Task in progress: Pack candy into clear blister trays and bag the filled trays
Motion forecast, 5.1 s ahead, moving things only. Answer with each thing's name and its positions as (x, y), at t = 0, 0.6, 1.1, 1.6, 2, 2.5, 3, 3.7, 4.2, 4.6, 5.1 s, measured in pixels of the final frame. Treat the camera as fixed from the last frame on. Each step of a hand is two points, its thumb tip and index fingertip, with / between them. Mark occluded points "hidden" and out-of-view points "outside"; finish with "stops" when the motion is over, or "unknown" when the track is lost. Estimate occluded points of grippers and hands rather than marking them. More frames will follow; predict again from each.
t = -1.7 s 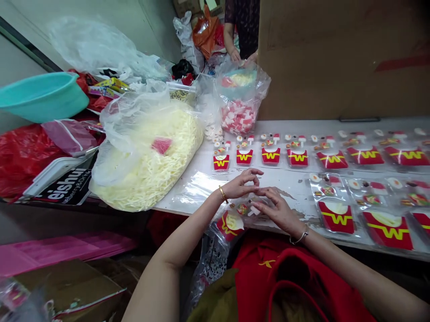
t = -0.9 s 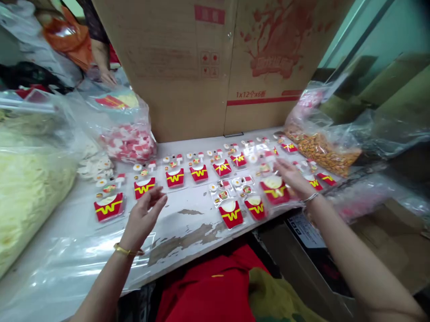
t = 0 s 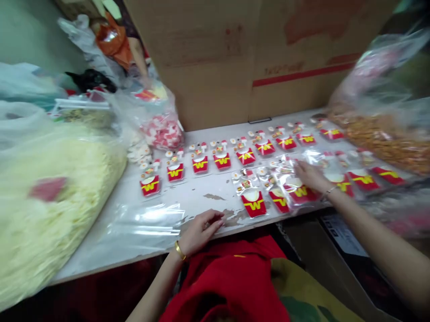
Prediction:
candy blister tray with red fries card: (251, 195) (235, 200) (227, 200) (214, 217) (206, 228) (206, 229) (207, 228) (204, 218) (212, 215) (197, 225) (215, 213)
clear plastic bag: hidden (142, 226) (142, 229) (139, 237) (138, 242) (139, 244) (137, 242) (142, 242) (179, 235) (178, 245) (216, 219)
left hand: (223, 221)/(227, 217) (180, 229)/(174, 227) (174, 229)/(170, 227) (172, 227)/(170, 228) (175, 227)/(175, 232) (177, 226)/(178, 231) (183, 234)/(187, 218) (195, 239)/(194, 243) (193, 228)/(193, 222) (208, 208)/(207, 208) (208, 168)/(205, 172)
right hand: (293, 164)/(291, 168) (223, 216)/(219, 204) (228, 225)/(213, 196) (210, 238)/(194, 208) (202, 256)/(182, 220) (200, 260)/(182, 219) (202, 254)/(186, 222) (195, 240)/(188, 209) (219, 219)/(230, 192) (219, 208)/(216, 201) (216, 194)/(222, 181)

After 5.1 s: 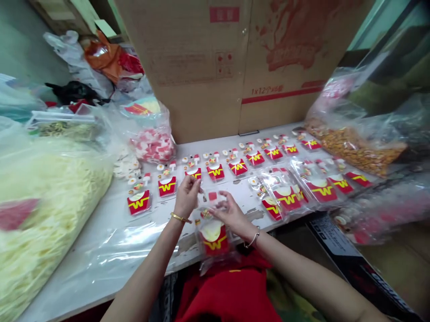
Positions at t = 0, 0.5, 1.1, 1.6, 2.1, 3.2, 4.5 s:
candy blister tray with red fries card: (212, 228) (287, 192) (287, 196) stops
candy blister tray with red fries card: (214, 167) (214, 167) (215, 212) (215, 219) (210, 237) (208, 229) (200, 237)
clear plastic bag: (214, 234) (287, 194) (287, 197) stops
clear plastic bag: hidden hidden hidden (127, 258) (132, 266) (129, 266) (174, 267)
left hand: (204, 181)/(200, 185) (223, 190)/(222, 183) (214, 238)/(214, 233) (172, 245)/(170, 246) (175, 240)/(178, 245) (194, 257)/(193, 263) (208, 226)/(206, 227)
right hand: (212, 207)/(218, 194) (285, 173)/(284, 173) (239, 224)/(219, 204) (212, 246)/(192, 217) (205, 268)/(183, 232) (193, 254)/(189, 223) (220, 218)/(215, 216)

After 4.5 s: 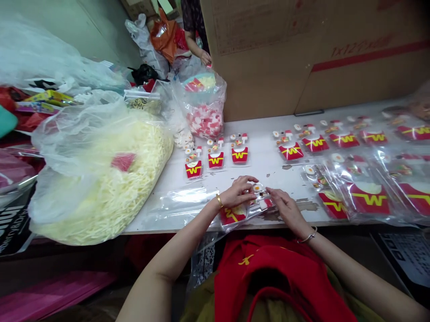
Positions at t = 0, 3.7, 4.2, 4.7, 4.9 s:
candy blister tray with red fries card: (327, 195) hidden (333, 185) (296, 187) (296, 187)
left hand: (258, 198)/(254, 199) outside (402, 199)/outside (323, 210)/(323, 210) (330, 210)/(332, 202)
right hand: (272, 194)/(264, 191) outside outside unknown

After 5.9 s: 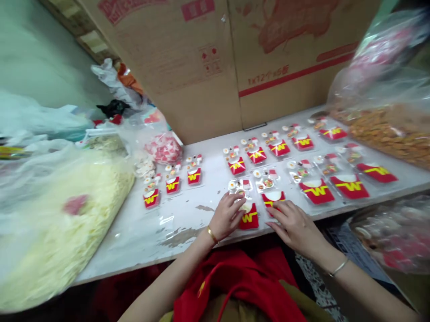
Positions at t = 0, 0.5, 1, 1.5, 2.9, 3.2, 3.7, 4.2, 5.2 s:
candy blister tray with red fries card: (245, 207) (229, 208) (218, 219) (214, 233) (215, 221) (215, 222) (205, 230) (195, 247) (359, 187)
clear plastic bag: hidden (142, 235) (144, 242) (151, 244) (153, 246) (179, 242) (179, 250) (180, 253) (362, 187)
left hand: (246, 213)/(251, 202) (169, 231)/(167, 230) (172, 231)/(172, 233) (182, 227)/(182, 231) (193, 240)/(192, 235) (194, 238)/(199, 218) (199, 221)/(201, 220) (201, 205)/(201, 209) (274, 215)/(276, 215)
right hand: (273, 223)/(268, 211) (211, 247)/(210, 238) (208, 239)/(194, 213) (203, 257)/(185, 226) (198, 247)/(190, 215) (210, 232)/(216, 200) (215, 214)/(215, 207) (201, 210)/(205, 214) unknown

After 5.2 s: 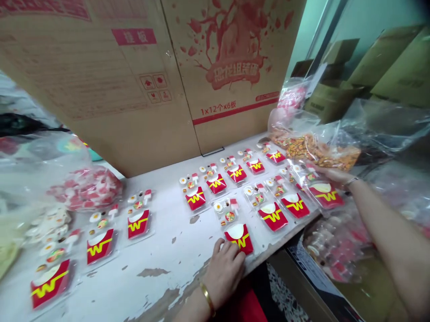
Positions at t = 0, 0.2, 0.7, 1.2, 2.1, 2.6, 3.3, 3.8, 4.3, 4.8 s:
candy blister tray with red fries card: (309, 206) (320, 194) (295, 208) hidden hidden hidden hidden hidden hidden hidden
candy blister tray with red fries card: (234, 229) (234, 232) (158, 282) (150, 296) outside outside outside outside outside outside
clear plastic bag: (309, 208) (321, 196) (296, 210) hidden hidden hidden hidden hidden hidden hidden
left hand: (242, 264)/(245, 263) (239, 263)/(241, 268) outside outside outside outside outside outside outside outside

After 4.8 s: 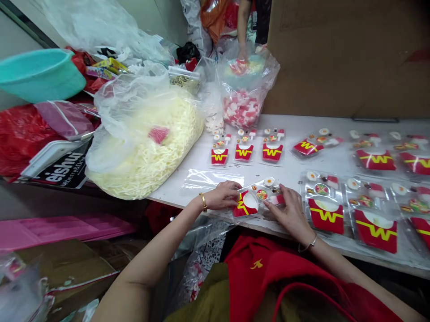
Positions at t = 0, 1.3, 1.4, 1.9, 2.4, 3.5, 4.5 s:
candy blister tray with red fries card: (255, 199) (283, 212) (305, 213) hidden hidden hidden hidden
candy blister tray with red fries card: (325, 206) (325, 206) (325, 206) (325, 206) (318, 201) (277, 208) (268, 204)
clear plastic bag: (218, 224) (285, 217) (310, 218) hidden hidden hidden hidden
clear plastic bag: hidden hidden hidden hidden (219, 181) (229, 194) (222, 187)
left hand: (239, 206)/(238, 205) (283, 153)/(275, 158) (298, 155)/(291, 154) (272, 178)/(271, 173) (239, 183)/(234, 183) (254, 194)/(251, 198) (247, 213)/(246, 218)
right hand: (268, 202)/(280, 184) (291, 182)/(287, 179) (311, 183)/(302, 180) unknown

